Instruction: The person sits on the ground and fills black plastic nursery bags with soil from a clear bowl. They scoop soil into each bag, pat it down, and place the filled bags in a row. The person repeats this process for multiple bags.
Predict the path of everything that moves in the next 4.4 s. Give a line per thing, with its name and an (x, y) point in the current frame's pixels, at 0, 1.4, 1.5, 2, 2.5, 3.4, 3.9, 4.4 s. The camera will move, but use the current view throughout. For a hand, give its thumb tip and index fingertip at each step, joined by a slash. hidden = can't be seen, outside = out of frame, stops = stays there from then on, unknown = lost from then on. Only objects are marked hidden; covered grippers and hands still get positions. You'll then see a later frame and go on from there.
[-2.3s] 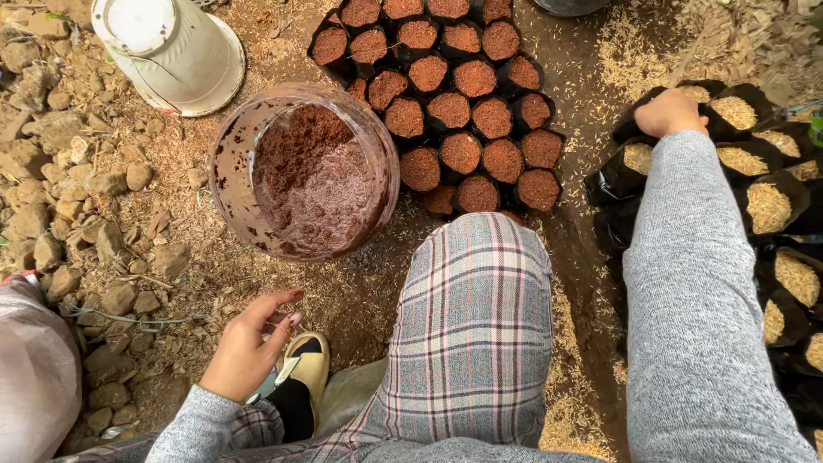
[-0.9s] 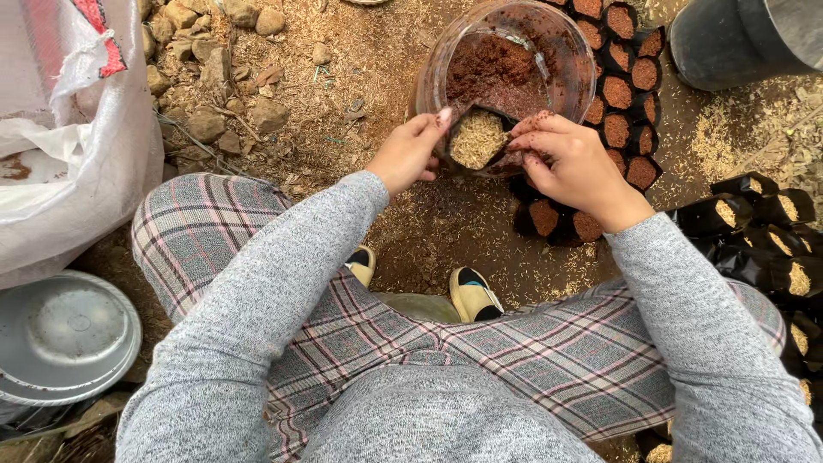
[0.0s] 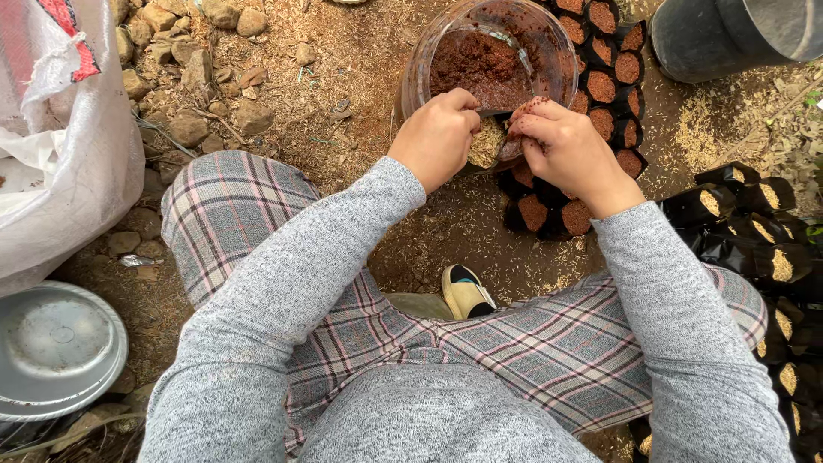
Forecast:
black plastic nursery bag: (485, 143) (482, 135) (483, 134) (491, 125) (490, 127) (467, 110) (447, 111) (439, 113)
left hand: (465, 124)/(474, 121) (455, 132)/(470, 97) (454, 134)/(472, 101) (460, 135)/(477, 99) (459, 132)/(477, 95) (440, 112)/(449, 74) (414, 110)/(428, 75) (407, 112)/(422, 73)
right hand: (527, 139)/(513, 129) (514, 114)/(501, 90) (517, 117)/(497, 87) (549, 97)/(539, 55) (534, 112)/(517, 77) (544, 76)/(532, 59) (449, 122)/(441, 96) (472, 168)/(479, 160)

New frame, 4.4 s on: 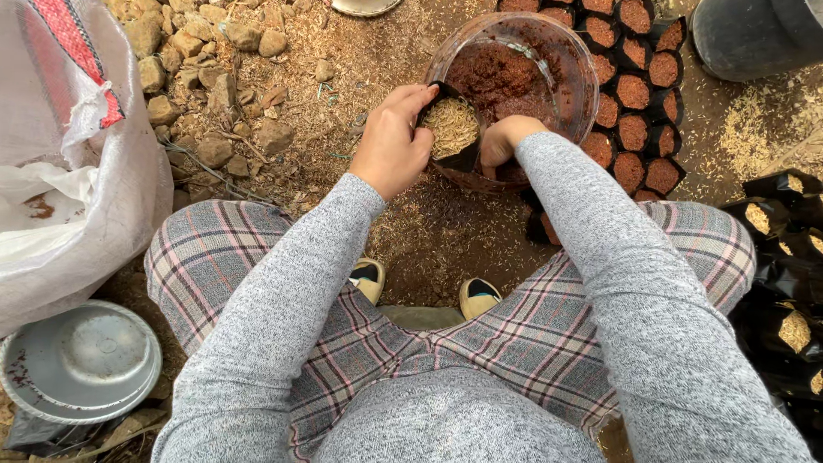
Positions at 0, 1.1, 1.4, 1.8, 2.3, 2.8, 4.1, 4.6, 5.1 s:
black plastic nursery bag: (451, 129) (456, 129) (462, 131) (463, 128) (469, 138) (465, 142) (479, 139) stops
left hand: (418, 128)/(433, 89) (422, 129)/(439, 88) (426, 129)/(443, 93) (432, 124)/(448, 85) (432, 136)/(448, 104) (430, 141)/(448, 112) (448, 140)/(462, 106) (452, 137)/(464, 103) (456, 138)/(464, 104)
right hand: (490, 178)/(498, 169) (482, 183)/(492, 168) (473, 88)/(471, 60) (482, 175)/(489, 160) (520, 109)/(511, 76) (487, 175)/(498, 165) (534, 112)/(527, 85) (493, 139)/(488, 96) (493, 145)/(488, 124)

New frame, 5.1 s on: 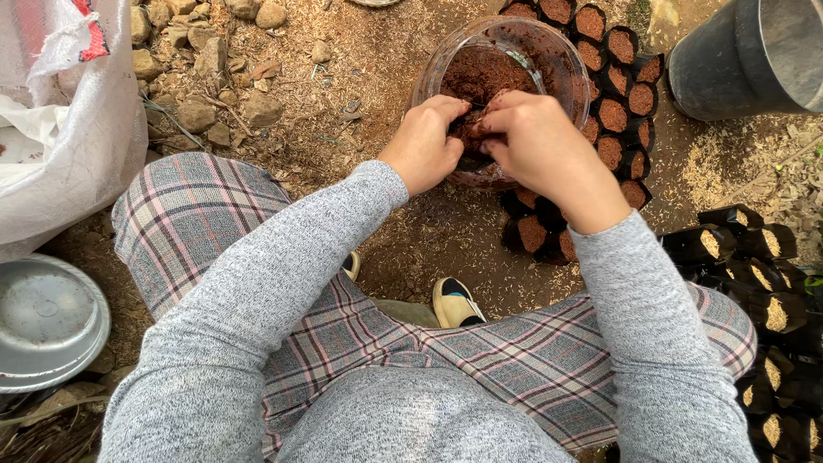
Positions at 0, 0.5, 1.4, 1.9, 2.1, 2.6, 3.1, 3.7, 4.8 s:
left hand: (450, 139)/(462, 107) (447, 142)/(461, 110) (438, 151)/(455, 117) (442, 145)/(458, 111) (442, 143)/(456, 110) (442, 137)/(456, 104) (439, 134)/(455, 100) (462, 130)/(451, 76) (466, 148)/(455, 108)
right hand: (486, 149)/(484, 128) (476, 137)/(466, 127) (497, 161)/(484, 149) (521, 110)/(524, 84) (488, 142)/(486, 105) (486, 150)/(462, 130) (495, 149)/(475, 146) (471, 147)/(485, 121) (487, 127)/(479, 120)

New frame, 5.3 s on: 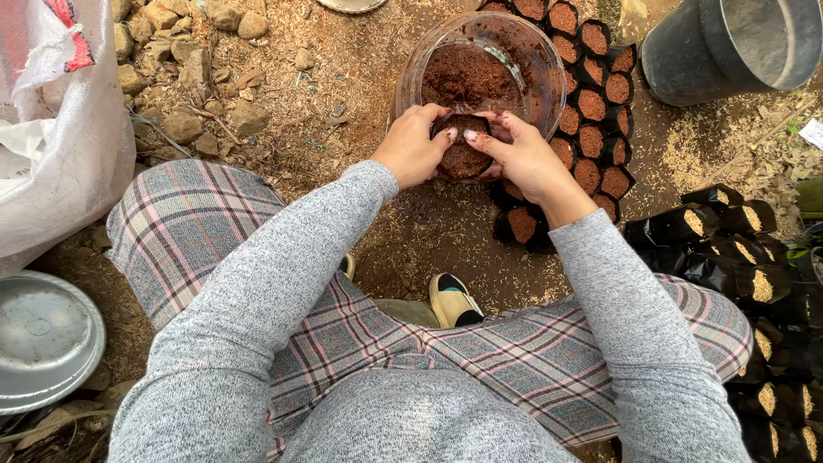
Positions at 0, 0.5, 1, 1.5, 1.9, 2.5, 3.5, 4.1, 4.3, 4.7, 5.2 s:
black plastic nursery bag: (463, 147) (469, 151) (475, 143) (486, 143) (486, 157) (483, 158) (481, 160) (486, 152) (483, 151) (468, 154) (468, 150)
left hand: (450, 133)/(442, 112) (463, 142)/(438, 123) (468, 138)/(455, 121) (468, 138)/(458, 110) (479, 147)/(457, 120) (479, 150)/(472, 124) (472, 131)/(475, 122) (471, 134)/(464, 113) (478, 130)/(464, 106) (468, 131)/(464, 109) (582, 163)/(595, 147)
right hand: (473, 137)/(472, 122) (475, 133)/(474, 122) (491, 138)/(489, 123) (502, 143)/(510, 123) (507, 140)/(496, 128) (489, 137)/(486, 130) (494, 141)/(492, 127) (495, 144)/(503, 130) (489, 148)/(491, 136) (487, 146)/(487, 123) (489, 139)/(493, 127)

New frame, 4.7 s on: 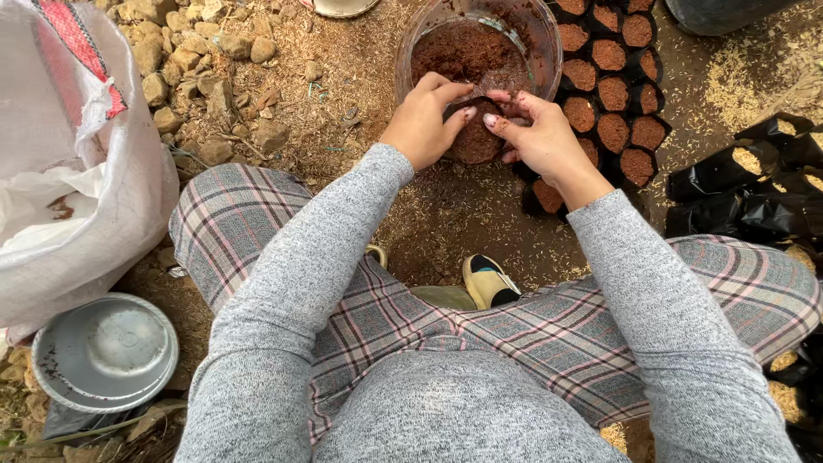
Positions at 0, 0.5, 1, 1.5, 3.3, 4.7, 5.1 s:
black plastic nursery bag: (475, 132) (473, 129) (472, 126) hidden (471, 124) (478, 144) (697, 145)
left hand: (470, 110)/(463, 89) (567, 114)/(581, 94) outside (561, 93)/(569, 60) outside (475, 136)/(479, 108) (509, 116)/(506, 100)
right hand: (490, 120)/(489, 98) (495, 114)/(499, 101) (495, 117)/(487, 114) (496, 105)/(488, 94) (497, 112)/(488, 112) (495, 136)/(488, 125) (733, 154)/(714, 146)

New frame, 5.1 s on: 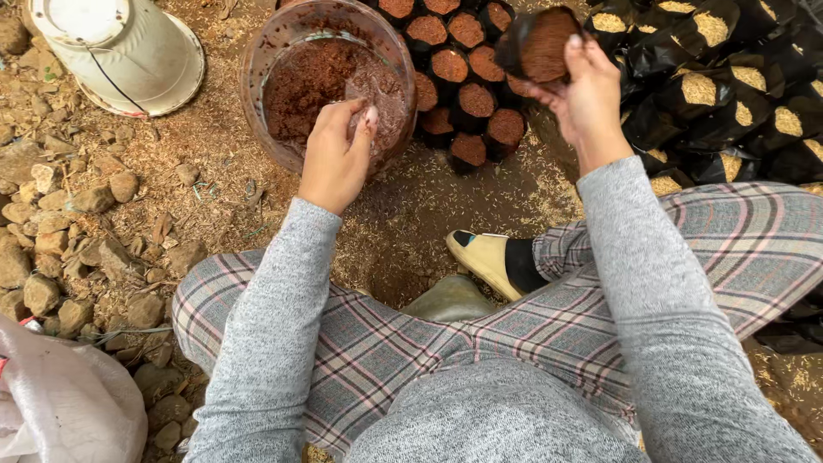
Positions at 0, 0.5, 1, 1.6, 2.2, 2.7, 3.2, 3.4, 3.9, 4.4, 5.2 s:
black plastic nursery bag: (541, 46) (546, 154) (527, 137) (523, 137) (524, 135) (531, 125) (531, 125) (531, 125) (531, 125) (531, 125) hidden
black plastic nursery bag: (668, 9) (668, 9) (668, 9) (668, 9) (668, 9) (668, 9) (668, 9) outside outside outside (282, 172)
left hand: (373, 117)/(362, 103) (365, 137)/(347, 107) (352, 145)/(332, 117) (350, 148)/(337, 125) (350, 145)/(340, 125) (351, 143)/(344, 123) (340, 154)/(329, 132) (339, 162)/(326, 139) (349, 152)/(335, 130) (342, 116)/(321, 100) (296, 131)/(274, 132)
right hand: (576, 32)/(557, 33) (561, 152)/(560, 158) (537, 134)/(532, 137) (525, 131)/(534, 142) (522, 131)/(544, 144) (552, 15)/(562, 6) (622, 14)/(617, 4) (603, 25)/(608, 15) outside outside (385, 165)/(368, 160)

